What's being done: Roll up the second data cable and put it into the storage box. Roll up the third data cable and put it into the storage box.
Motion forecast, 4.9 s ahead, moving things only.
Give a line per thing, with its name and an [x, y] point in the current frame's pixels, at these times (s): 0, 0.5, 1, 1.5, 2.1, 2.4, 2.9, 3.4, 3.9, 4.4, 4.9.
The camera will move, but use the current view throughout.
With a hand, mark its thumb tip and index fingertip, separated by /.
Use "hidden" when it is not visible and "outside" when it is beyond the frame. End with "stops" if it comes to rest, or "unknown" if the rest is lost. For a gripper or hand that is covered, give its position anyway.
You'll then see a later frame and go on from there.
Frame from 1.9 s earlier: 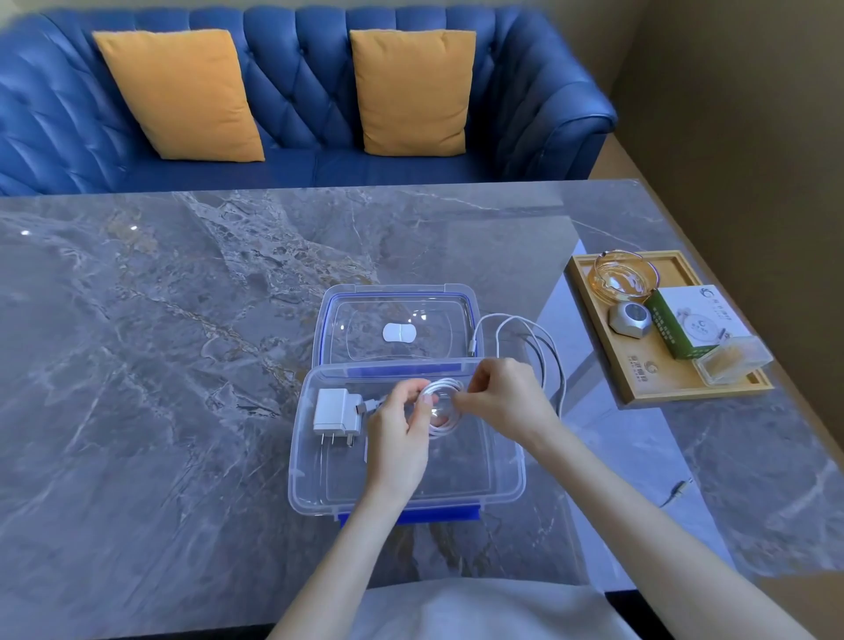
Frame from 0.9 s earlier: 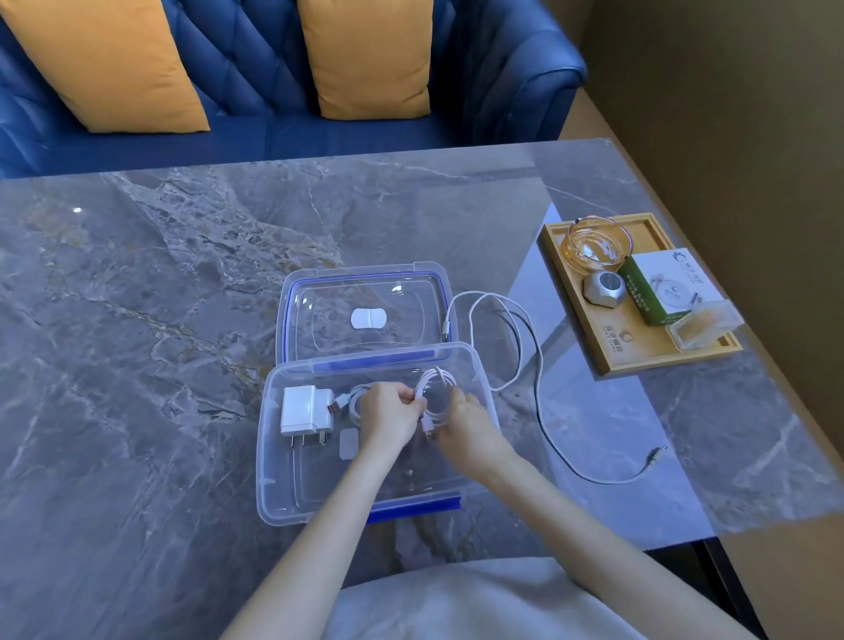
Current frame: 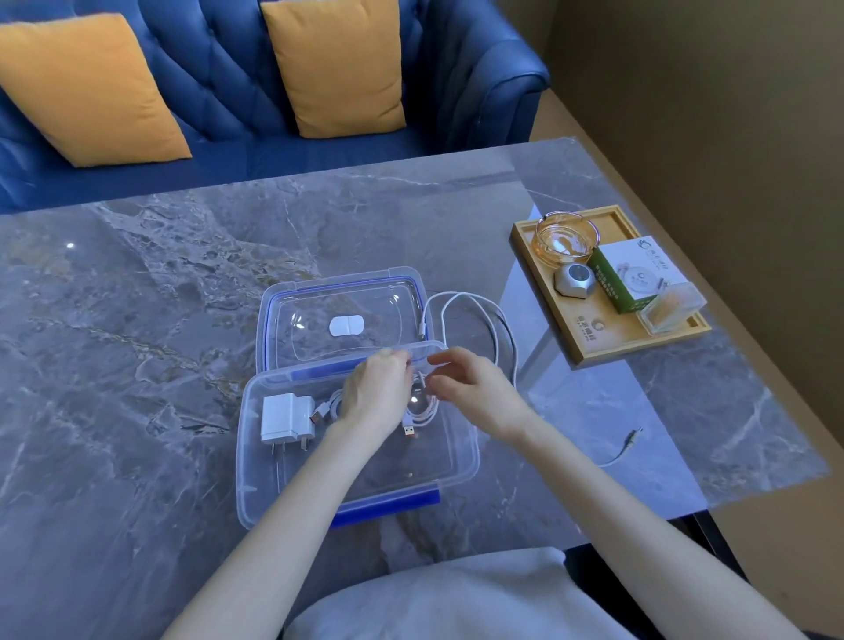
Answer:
white data cable: [498, 327] [498, 327] [508, 352] [517, 348] [507, 344] [489, 344] [463, 327] [471, 307] [453, 365] [445, 347] [425, 342]
left hand: [406, 359]/[404, 357] [518, 416]/[537, 400] [505, 467]/[525, 452] [596, 409]/[598, 423] [505, 272]/[524, 278] [459, 264]/[504, 279] [471, 307]/[504, 351] [439, 317]/[481, 320] [418, 280]/[465, 294] [446, 313]/[478, 337] [391, 281]/[437, 277]
right hand: [436, 379]/[426, 362] [574, 445]/[580, 420] [616, 496]/[616, 477] [606, 396]/[605, 386] [517, 359]/[489, 389] [483, 377]/[490, 420] [459, 369]/[521, 380] [452, 334]/[452, 350] [467, 394]/[469, 393] [459, 318]/[470, 337] [431, 372]/[444, 377]

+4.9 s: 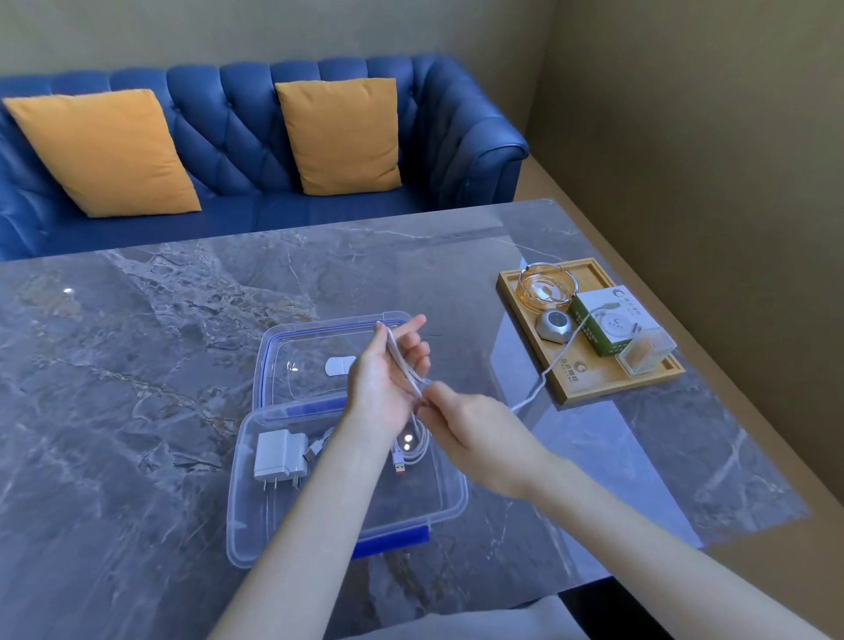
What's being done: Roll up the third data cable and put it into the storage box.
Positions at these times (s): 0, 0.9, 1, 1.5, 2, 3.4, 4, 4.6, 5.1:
white data cable: [415, 377] [449, 376] [444, 368] [423, 358] [448, 398] [433, 397] [413, 395] [413, 414] [428, 392]
left hand: [385, 321]/[426, 318] [442, 340]/[472, 360] [437, 330]/[472, 339] [410, 310]/[453, 316] [464, 372]/[499, 409] [438, 371]/[470, 415] [413, 371]/[415, 417] [399, 366]/[415, 403] [400, 382]/[424, 381]
right hand: [420, 403]/[432, 409] [456, 346]/[470, 345] [460, 350]/[460, 340] [437, 392]/[442, 401] [451, 387]/[459, 394] [452, 372]/[437, 373] [427, 377]/[421, 356] [425, 384]/[424, 400] [443, 366]/[437, 384]

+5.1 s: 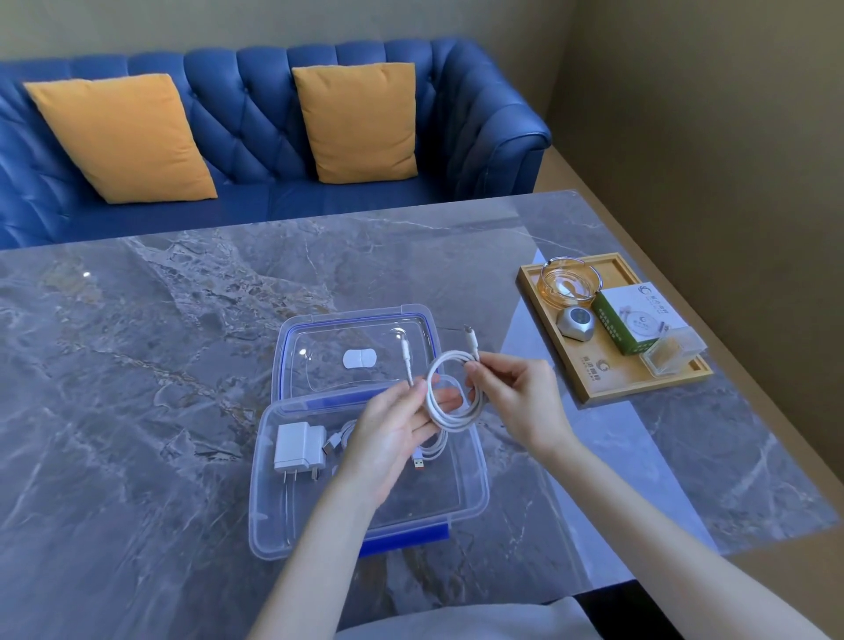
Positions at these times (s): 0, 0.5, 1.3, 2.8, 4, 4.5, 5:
white data cable: [452, 391] [431, 384] [452, 403] [447, 413] [432, 452] [378, 479] [373, 499]
left hand: [424, 380]/[449, 380] [400, 371]/[418, 397] [424, 383]/[434, 411] [420, 386]/[432, 416] [419, 417]/[430, 433] [376, 443]/[372, 436] [371, 471]/[374, 473]
right hand: [468, 365]/[461, 383] [480, 366]/[468, 363] [442, 404]/[462, 378] [477, 400]/[448, 391] [429, 432]/[418, 380] [410, 469]/[403, 466] [400, 480]/[399, 481]

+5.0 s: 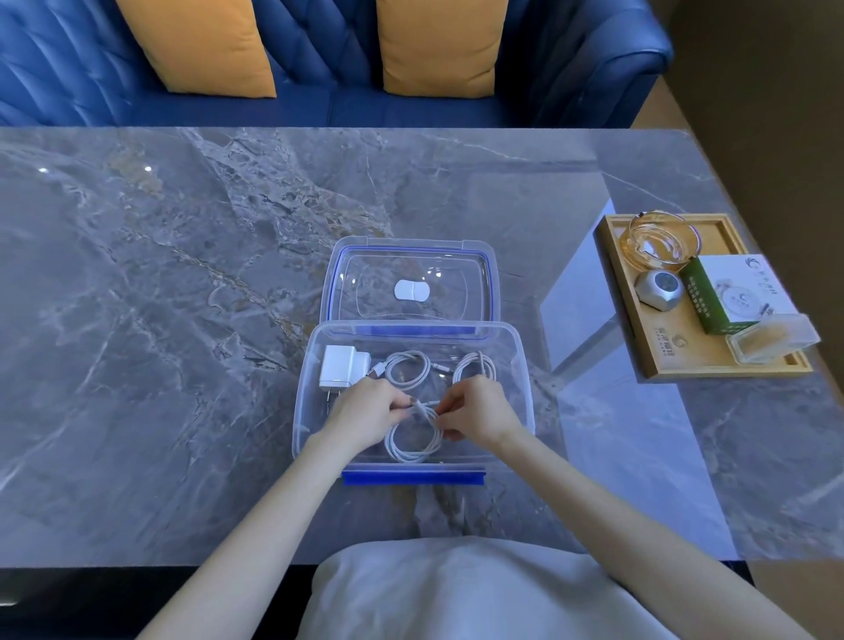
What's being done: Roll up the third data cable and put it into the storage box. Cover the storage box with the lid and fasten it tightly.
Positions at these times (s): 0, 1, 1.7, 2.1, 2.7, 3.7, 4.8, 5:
clear plastic lid with blue seal: [411, 288] [411, 288] [412, 291] [411, 287] [418, 199] [410, 371] [414, 385] [415, 385]
left hand: [413, 406]/[415, 409] [376, 305]/[378, 301] [327, 301]/[324, 273] [328, 287]/[321, 278] [303, 218]/[302, 202] [304, 373]/[308, 341] [312, 394]/[311, 365] [312, 395]/[311, 371]
right hand: [441, 420]/[442, 421] [475, 330]/[471, 318] [492, 307]/[510, 306] [500, 298]/[502, 294] [566, 197]/[535, 219] [505, 362]/[517, 330] [513, 367]/[519, 333] [515, 366]/[520, 339]

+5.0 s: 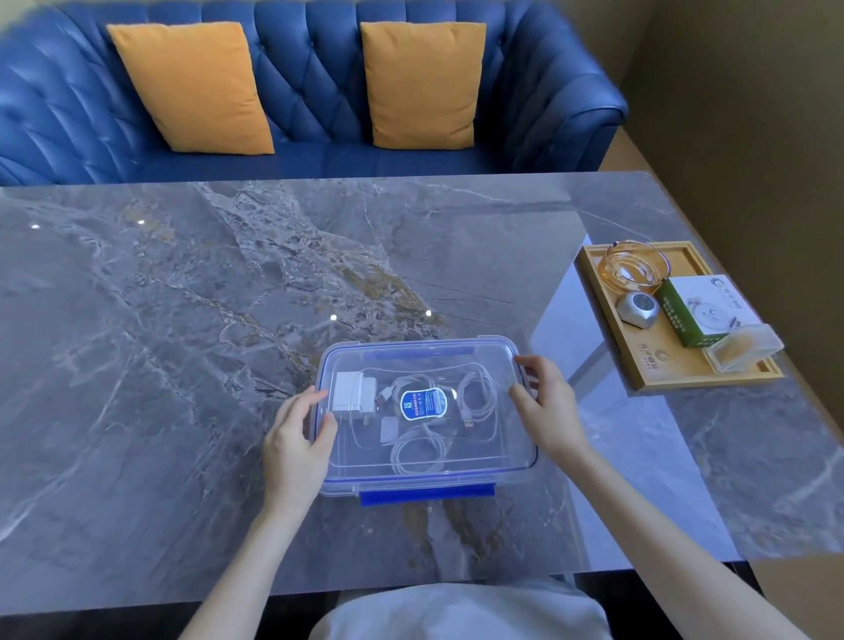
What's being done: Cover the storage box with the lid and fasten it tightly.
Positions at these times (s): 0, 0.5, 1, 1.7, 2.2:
left hand: [326, 417]/[325, 395] [395, 341]/[362, 334] [402, 355]/[395, 341] [381, 382]/[401, 349] [427, 516]/[418, 427]
right hand: [514, 381]/[516, 357] [456, 348]/[461, 320] [453, 348]/[447, 332] [481, 373]/[463, 337] [459, 499]/[457, 441]

